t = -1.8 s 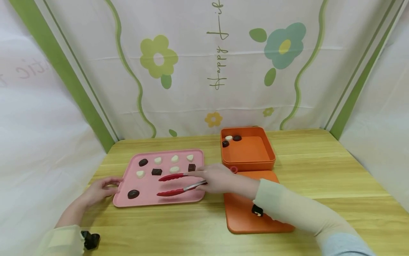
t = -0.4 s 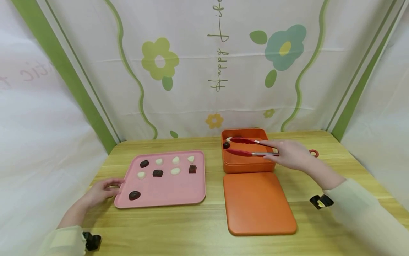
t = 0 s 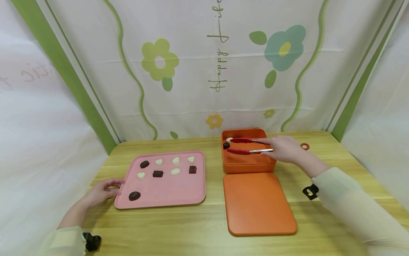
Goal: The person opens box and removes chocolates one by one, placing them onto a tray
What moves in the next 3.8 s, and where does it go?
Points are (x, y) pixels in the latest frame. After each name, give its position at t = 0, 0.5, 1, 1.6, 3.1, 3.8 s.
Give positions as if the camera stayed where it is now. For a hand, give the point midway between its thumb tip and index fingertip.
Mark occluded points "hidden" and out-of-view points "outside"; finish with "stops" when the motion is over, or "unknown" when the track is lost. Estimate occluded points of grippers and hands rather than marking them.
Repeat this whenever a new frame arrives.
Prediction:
red-tipped metal tongs: (263, 146) (258, 145) (255, 145) (256, 145) (257, 151) (231, 170)
dark oval chocolate: (226, 145) (226, 145) (226, 145) (228, 142) (217, 148) (192, 173)
right hand: (258, 149) (254, 148) (251, 147) (252, 147) (253, 155) (228, 174)

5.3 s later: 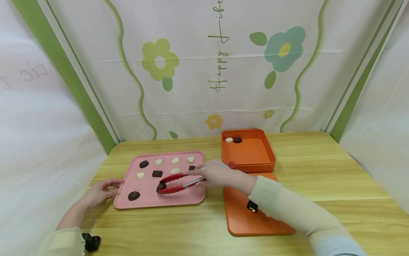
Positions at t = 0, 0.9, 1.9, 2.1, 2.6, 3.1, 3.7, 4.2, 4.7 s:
red-tipped metal tongs: (194, 178) (187, 179) (225, 159) (237, 156) (261, 149) (272, 145) (268, 144) (266, 141) (265, 142)
right hand: (190, 182) (182, 183) (222, 162) (233, 159) (258, 152) (270, 148) (265, 146) (264, 143) (263, 143)

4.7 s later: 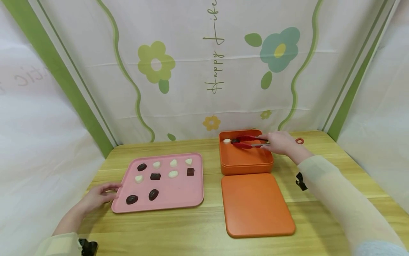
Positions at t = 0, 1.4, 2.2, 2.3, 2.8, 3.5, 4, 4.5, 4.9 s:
red-tipped metal tongs: (262, 142) (266, 147) (253, 156) (250, 157) (234, 165) (212, 176) (205, 179) (204, 181) (213, 177)
dark oval chocolate: (236, 141) (229, 144) (211, 155) (209, 157) (194, 169) (176, 185) (172, 189) stops
right hand: (260, 144) (263, 150) (250, 159) (247, 161) (231, 170) (209, 181) (202, 184) (202, 185) (209, 181)

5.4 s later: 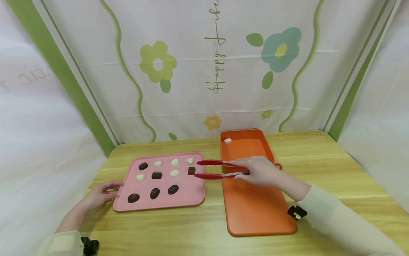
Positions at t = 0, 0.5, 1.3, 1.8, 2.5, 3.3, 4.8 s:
red-tipped metal tongs: (235, 169) (253, 156) (265, 144) (261, 142) (255, 143) (252, 144) (264, 151)
right hand: (231, 172) (249, 159) (263, 146) (258, 144) (251, 144) (249, 146) (260, 153)

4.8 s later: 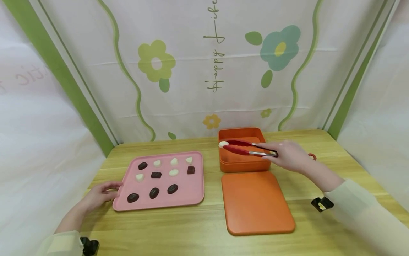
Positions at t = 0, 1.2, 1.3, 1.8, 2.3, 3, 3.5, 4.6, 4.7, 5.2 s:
red-tipped metal tongs: (263, 150) (240, 176) (236, 176) (226, 177) (224, 177) (225, 177) (237, 176) (287, 167) (291, 165) (302, 160)
white oval chocolate: (223, 144) (200, 178) (197, 180) (190, 183) stops
right hand: (259, 153) (237, 180) (234, 181) (223, 182) (222, 182) (222, 181) (235, 179) (282, 165) (285, 164) (297, 155)

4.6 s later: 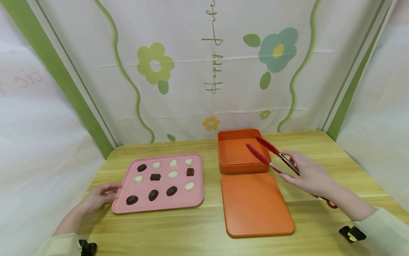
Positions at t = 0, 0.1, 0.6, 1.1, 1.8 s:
red-tipped metal tongs: (286, 169) (290, 166) (301, 161) (301, 164) (298, 167)
right hand: (281, 166) (284, 165) (296, 156) (298, 159) (296, 162)

